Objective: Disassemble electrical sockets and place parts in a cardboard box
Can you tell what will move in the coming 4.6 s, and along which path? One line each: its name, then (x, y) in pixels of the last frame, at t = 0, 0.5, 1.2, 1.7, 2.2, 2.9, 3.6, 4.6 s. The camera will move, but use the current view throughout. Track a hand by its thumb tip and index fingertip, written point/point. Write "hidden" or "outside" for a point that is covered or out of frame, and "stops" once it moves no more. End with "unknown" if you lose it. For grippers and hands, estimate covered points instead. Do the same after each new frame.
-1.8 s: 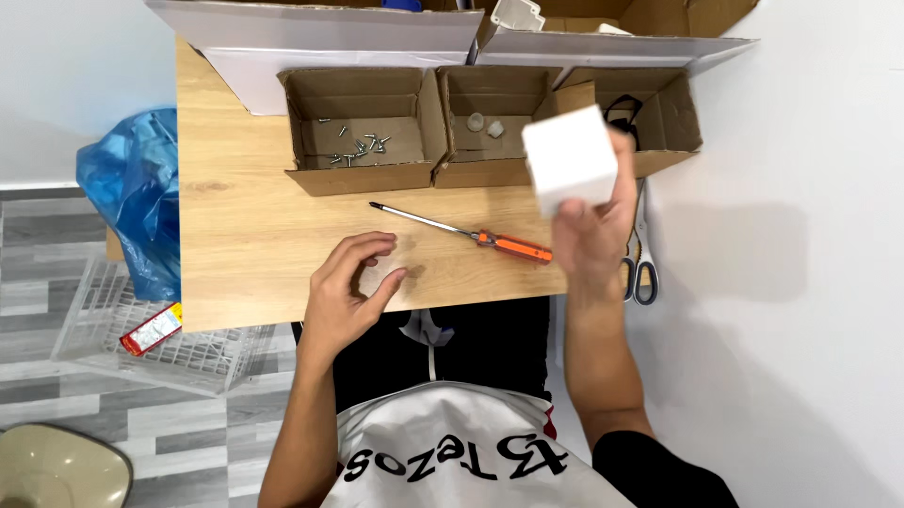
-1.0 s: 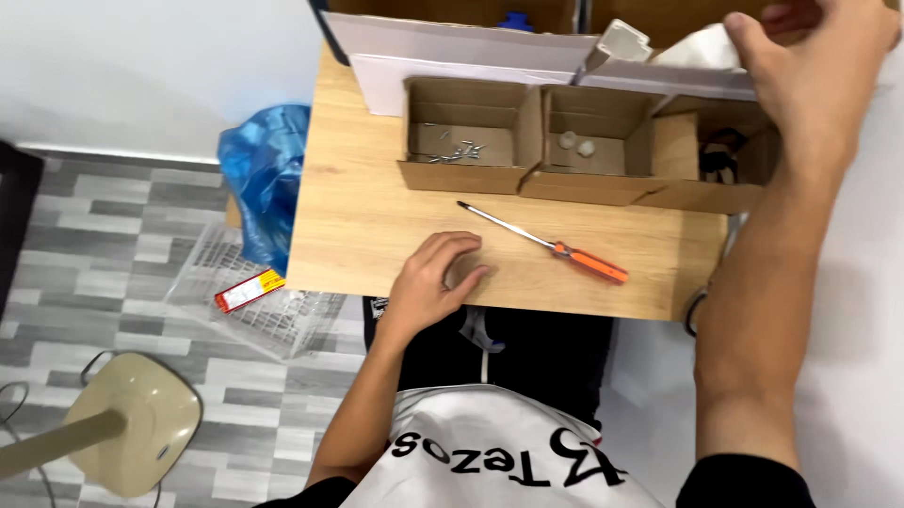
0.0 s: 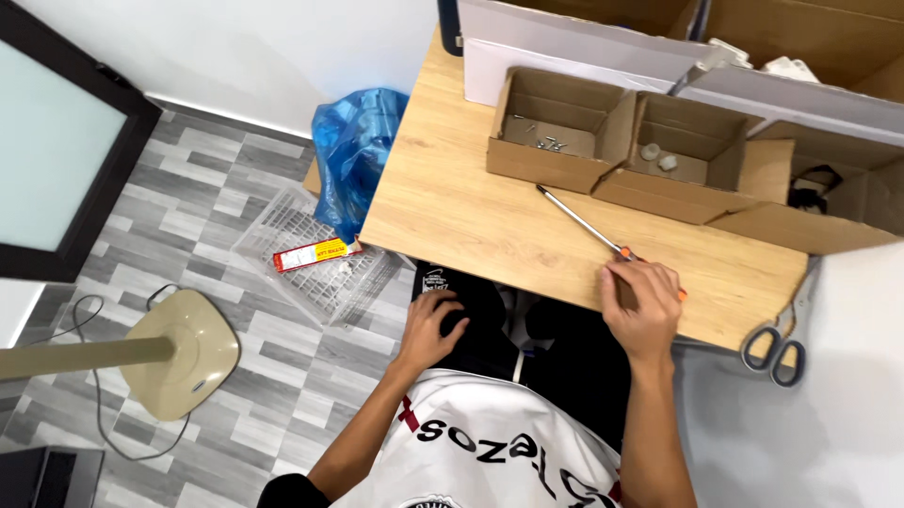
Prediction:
left hand: (470, 320)/(466, 315) (467, 307)/(456, 282) (385, 276)/(388, 269) (385, 189)/(377, 181) (380, 167)/(380, 152) (379, 176)/(381, 178) (377, 177)/(374, 174) (306, 220)/(307, 212)
right hand: (607, 264)/(609, 265) (604, 268)/(607, 268) (604, 256)/(604, 265) (605, 248)/(605, 257) stops

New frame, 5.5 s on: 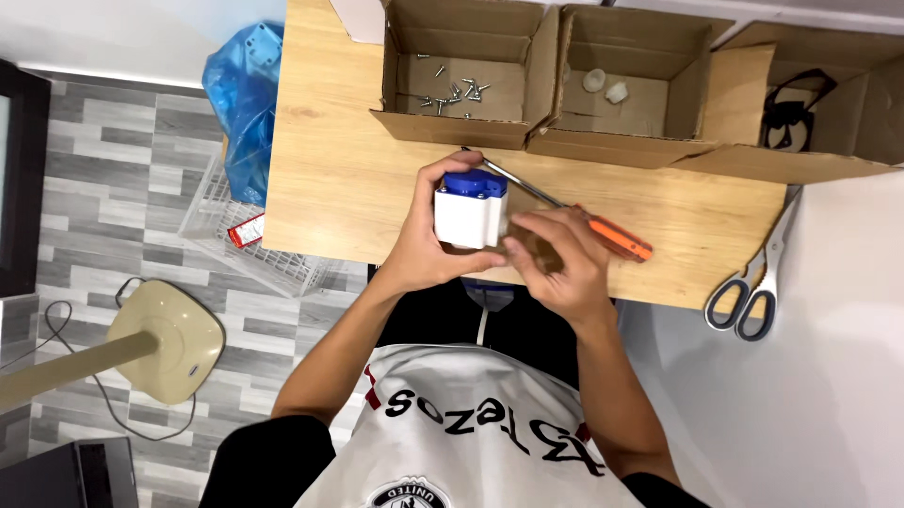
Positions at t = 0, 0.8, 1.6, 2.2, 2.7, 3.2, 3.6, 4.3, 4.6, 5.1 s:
white socket with blue lid: (470, 210) (465, 207) (466, 206) (467, 205) (460, 198) (460, 194) (461, 195) (462, 196) stops
small translucent white plastic cap: (504, 224) (505, 227) (508, 225) (510, 227) (502, 227) (514, 229) (526, 229) (531, 243) (534, 247) (557, 207)
left hand: (504, 257)/(464, 165) (493, 248)/(462, 165) (493, 245)/(460, 165) (493, 242)/(459, 165) (485, 235)/(446, 159) (484, 230)/(442, 155) unknown
right hand: (509, 235)/(515, 220) (504, 228)/(499, 221) (501, 233)/(507, 206) (514, 218)/(515, 208) (491, 232)/(505, 205) (503, 231)/(508, 217) (519, 234)/(527, 215) (535, 234)/(524, 222) (542, 232)/(529, 225) (558, 205)/(560, 189)

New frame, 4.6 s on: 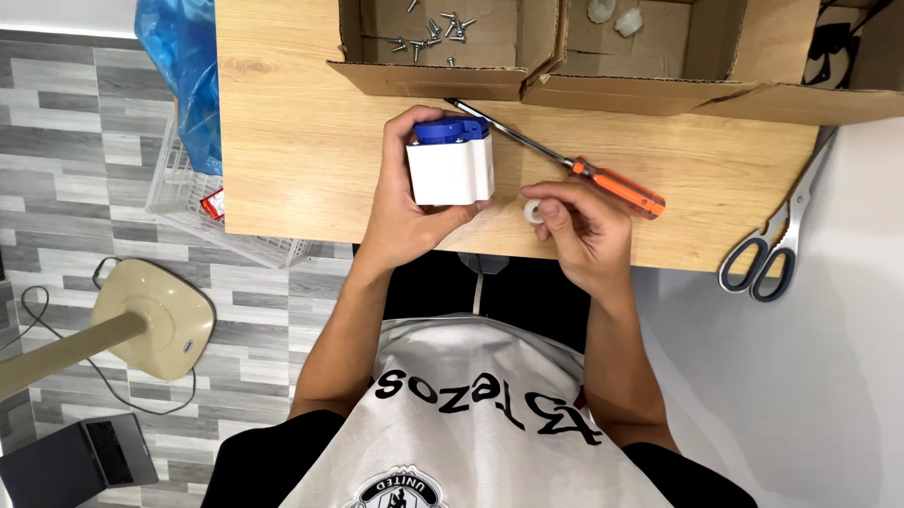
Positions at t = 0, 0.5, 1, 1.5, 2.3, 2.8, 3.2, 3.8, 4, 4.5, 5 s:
white socket with blue lid: (451, 162) (453, 167) (472, 189) (475, 191) (471, 192) (475, 189) (481, 188) (483, 184) (490, 185) stops
small translucent white plastic cap: (534, 212) (559, 165) (603, 35) stops
orange-handled screwdriver: (558, 158) (558, 158) (558, 158) (558, 158) (558, 158) (558, 158) (558, 158) (558, 158) (582, 171) (618, 264) (615, 277)
left hand: (485, 202)/(433, 114) (486, 209)/(438, 119) (496, 230)/(465, 140) (499, 237)/(465, 136) (497, 207)/(475, 157) (497, 212)/(492, 160) (503, 225)/(495, 153) (489, 216)/(507, 161) (518, 225)/(513, 163) (525, 206)/(517, 172) (520, 204)/(515, 174)
right hand: (544, 197)/(529, 189) (564, 167)/(567, 147) (592, 112)/(610, 98) (496, 214)/(520, 165) (488, 226)/(517, 154) (491, 223)/(516, 154) (489, 231)/(514, 163) (584, 183)/(606, 157) (589, 190)/(599, 174) (620, 291)/(639, 275) (618, 307)/(635, 289)

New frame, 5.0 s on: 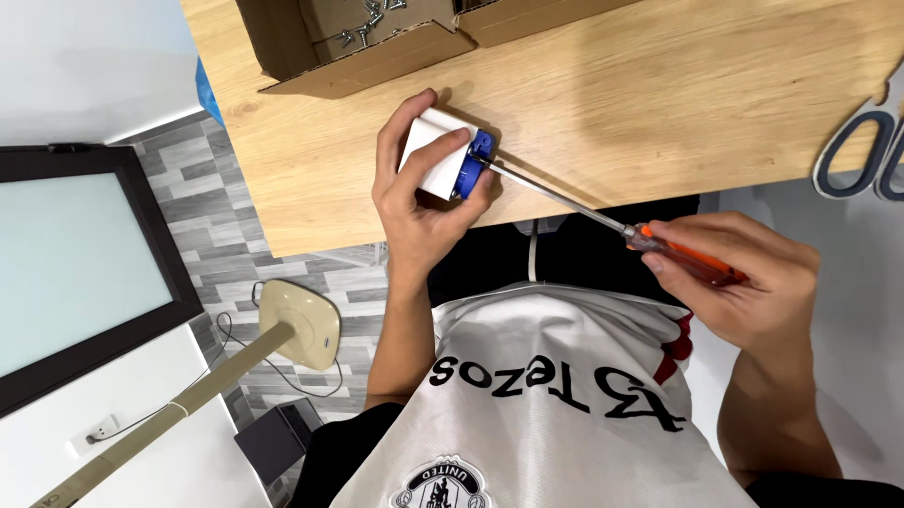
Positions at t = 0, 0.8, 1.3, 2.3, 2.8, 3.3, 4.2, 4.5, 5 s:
white socket with blue lid: (446, 155) (435, 159) (424, 162) stops
orange-handled screwdriver: (610, 222) (610, 225) (619, 221) (616, 215) (619, 214) (606, 215) (620, 212) (630, 210) (628, 212)
left hand: (489, 164)/(467, 134) (476, 164)/(453, 138) (461, 170)/(444, 142) stops
right hand: (647, 251)/(661, 226) (645, 253)/(661, 228) (681, 268)/(684, 233) (653, 263)/(669, 227) (685, 248)/(668, 229) (702, 234)/(666, 220) (694, 242)/(683, 218) (675, 261)/(697, 226) (691, 251)/(694, 222)

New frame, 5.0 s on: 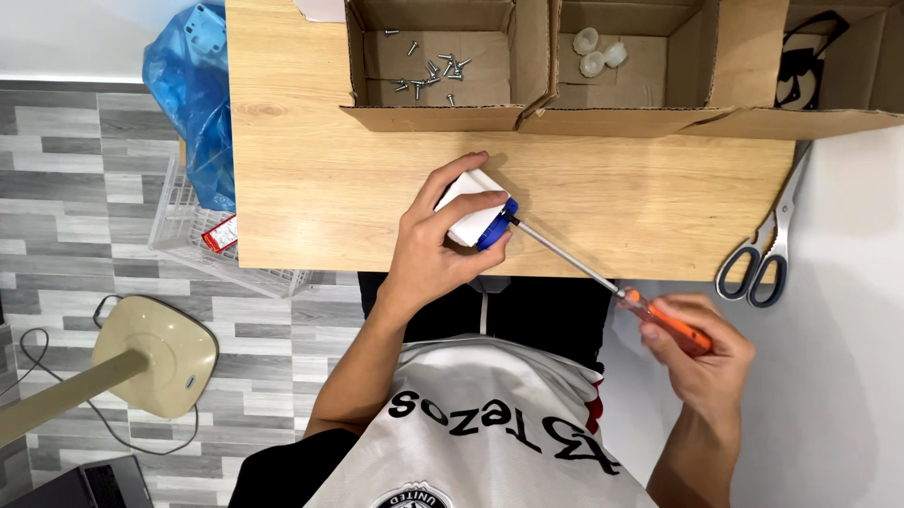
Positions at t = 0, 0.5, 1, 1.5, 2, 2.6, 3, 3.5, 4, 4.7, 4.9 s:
right hand: (649, 324)/(655, 302) (669, 311)/(645, 303) (654, 328)/(660, 300) (639, 327)/(652, 306) (662, 317)/(655, 295) (677, 313)/(649, 292) (650, 330)/(662, 297) (686, 309)/(653, 288) (655, 327)/(674, 315) (655, 326)/(668, 312) (655, 326)/(669, 299)

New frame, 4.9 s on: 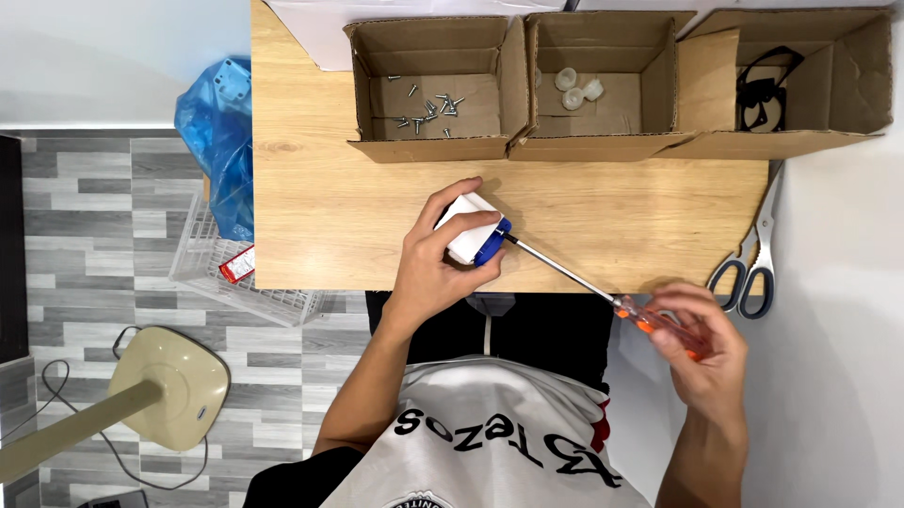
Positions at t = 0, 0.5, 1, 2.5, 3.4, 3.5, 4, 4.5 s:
left hand: (499, 248)/(498, 218) (500, 248)/(498, 217) (507, 258)/(491, 228) (492, 266)/(492, 227) stops
right hand: (647, 335)/(658, 309) (655, 330)/(656, 307) (660, 330)/(661, 313) (644, 335)/(644, 318) (640, 343)/(668, 313) (639, 347)/(669, 318) (656, 335)/(647, 314) (665, 342)/(661, 312)

